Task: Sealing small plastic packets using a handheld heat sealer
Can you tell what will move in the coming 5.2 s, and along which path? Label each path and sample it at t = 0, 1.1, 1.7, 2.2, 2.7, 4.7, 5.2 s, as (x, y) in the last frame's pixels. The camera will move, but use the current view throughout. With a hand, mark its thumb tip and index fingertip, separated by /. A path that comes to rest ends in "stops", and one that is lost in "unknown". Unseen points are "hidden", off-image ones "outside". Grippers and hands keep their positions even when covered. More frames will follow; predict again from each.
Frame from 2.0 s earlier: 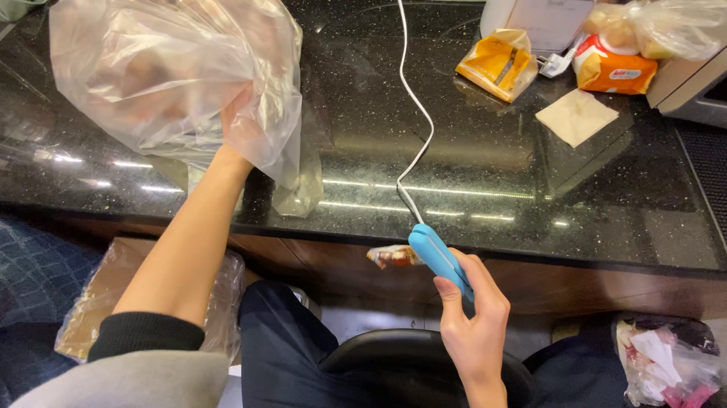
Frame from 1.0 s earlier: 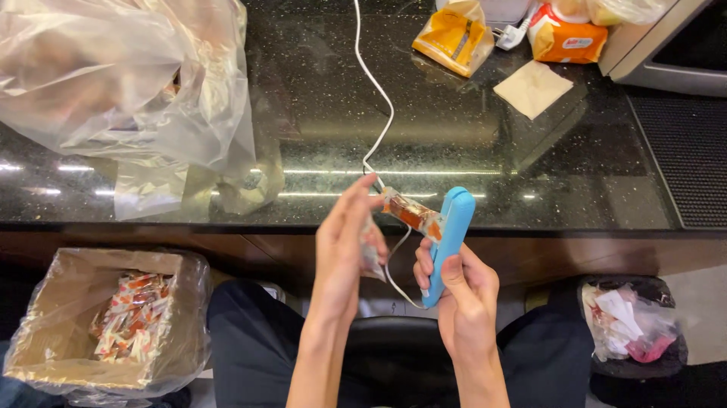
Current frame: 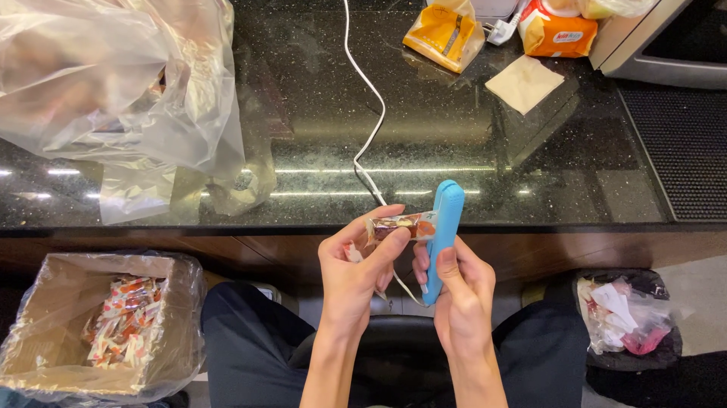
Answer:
blue handheld heat sealer: (443, 237) (460, 223) (480, 232) (448, 231) (478, 249) hidden hidden
small clear and orange snack packet: (403, 228) (401, 227) (231, 233) hidden hidden hidden hidden
small clear and orange snack packet: (356, 254) (352, 254) (171, 285) (208, 288) (418, 233) hidden hidden
left hand: (403, 232)/(402, 209) (401, 231)/(399, 212) (236, 245)/(225, 228) (207, 262)/(201, 221) (419, 236)/(405, 181) (447, 135)/(445, 138) unknown
right hand: (444, 247)/(413, 237) (456, 242)/(438, 222) (433, 236)/(443, 221) (409, 241)/(416, 226) (427, 246)/(441, 237) unknown

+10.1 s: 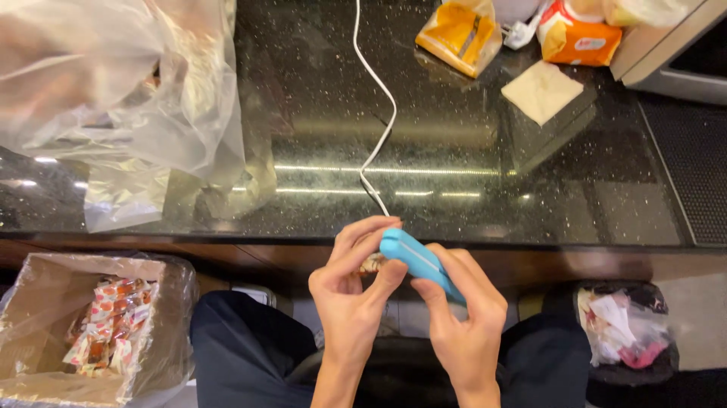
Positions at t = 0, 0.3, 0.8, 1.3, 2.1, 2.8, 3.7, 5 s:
blue handheld heat sealer: (420, 263) (407, 258) (403, 250) (439, 249) (440, 244) (438, 244) (437, 249) (456, 231)
small clear and orange snack packet: (373, 263) (377, 261) (384, 258) (392, 254) (394, 253) (391, 248) (392, 249) (248, 262)
left hand: (405, 258)/(399, 231) (387, 255)/(391, 231) (380, 246)/(384, 227) (420, 260)/(378, 204) (417, 252)/(401, 211) (412, 250)/(398, 210) (414, 249)/(396, 211) (215, 255)/(218, 250)
right hand: (417, 273)/(419, 255) (410, 271)/(417, 249) (419, 264)/(419, 246) (449, 266)/(421, 267) (445, 255)/(423, 252) (445, 257)/(421, 248) (445, 258)/(420, 251) (457, 254)/(445, 235)

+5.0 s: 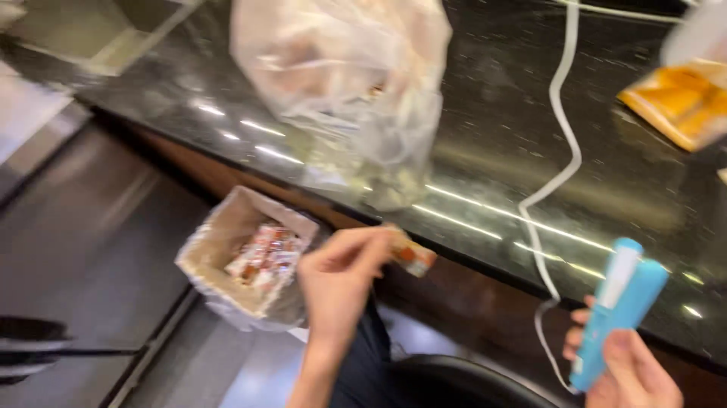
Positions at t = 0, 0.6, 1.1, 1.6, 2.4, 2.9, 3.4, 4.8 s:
blue handheld heat sealer: (613, 312) (592, 298) hidden hidden (676, 360) (664, 357) (695, 373) (563, 321)
small clear and orange snack packet: hidden hidden hidden hidden (558, 329) (544, 336) (554, 349) (511, 297)
left hand: (387, 237)/(390, 234) (362, 108)/(359, 121) (402, 91)/(398, 52) (388, 61)/(385, 58) (594, 348)/(600, 314) (557, 324)/(565, 325) (567, 353)/(573, 327) (541, 303)/(505, 236)
right hand: (609, 336)/(595, 311) (588, 316)/(567, 304) unknown

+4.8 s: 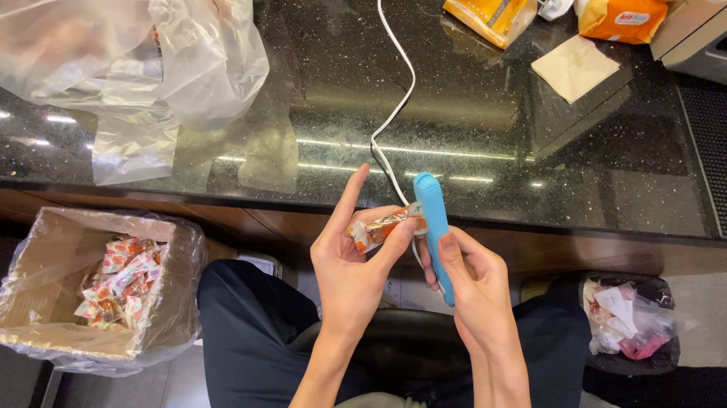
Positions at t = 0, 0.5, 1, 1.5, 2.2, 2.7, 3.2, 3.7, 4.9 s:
blue handheld heat sealer: (435, 232) (438, 234) (439, 236) (439, 236) (425, 233) (421, 234) (431, 235) (424, 236) (456, 234)
small clear and orange snack packet: (384, 228) (390, 230) (392, 232) (392, 232) (375, 245) hidden hidden hidden (415, 237)
left hand: (410, 224)/(365, 167) (423, 235)/(370, 164) (422, 235)/(370, 164) (424, 237)/(373, 165) (424, 240)/(405, 204) (415, 237)/(411, 220) (406, 237)/(397, 214) (408, 240)/(400, 218) (442, 246)/(428, 199)
right hand: (444, 232)/(419, 253) (452, 236)/(427, 264) (453, 232)/(439, 271) (453, 231)/(437, 269) (432, 245)/(429, 230) (433, 246)/(437, 226) (527, 250)/(509, 255) (422, 253)/(452, 215) (460, 250)/(441, 230)

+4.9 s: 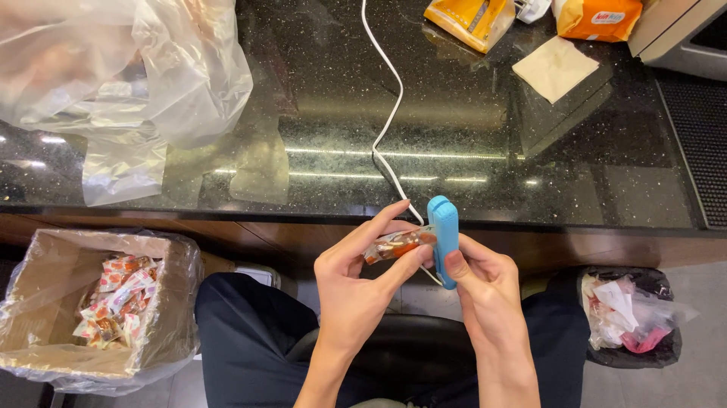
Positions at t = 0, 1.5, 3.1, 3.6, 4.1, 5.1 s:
blue handheld heat sealer: (444, 238) (441, 240) hidden hidden (487, 145) (477, 114)
small clear and orange snack packet: (400, 244) (396, 245) hidden hidden (358, 198) hidden

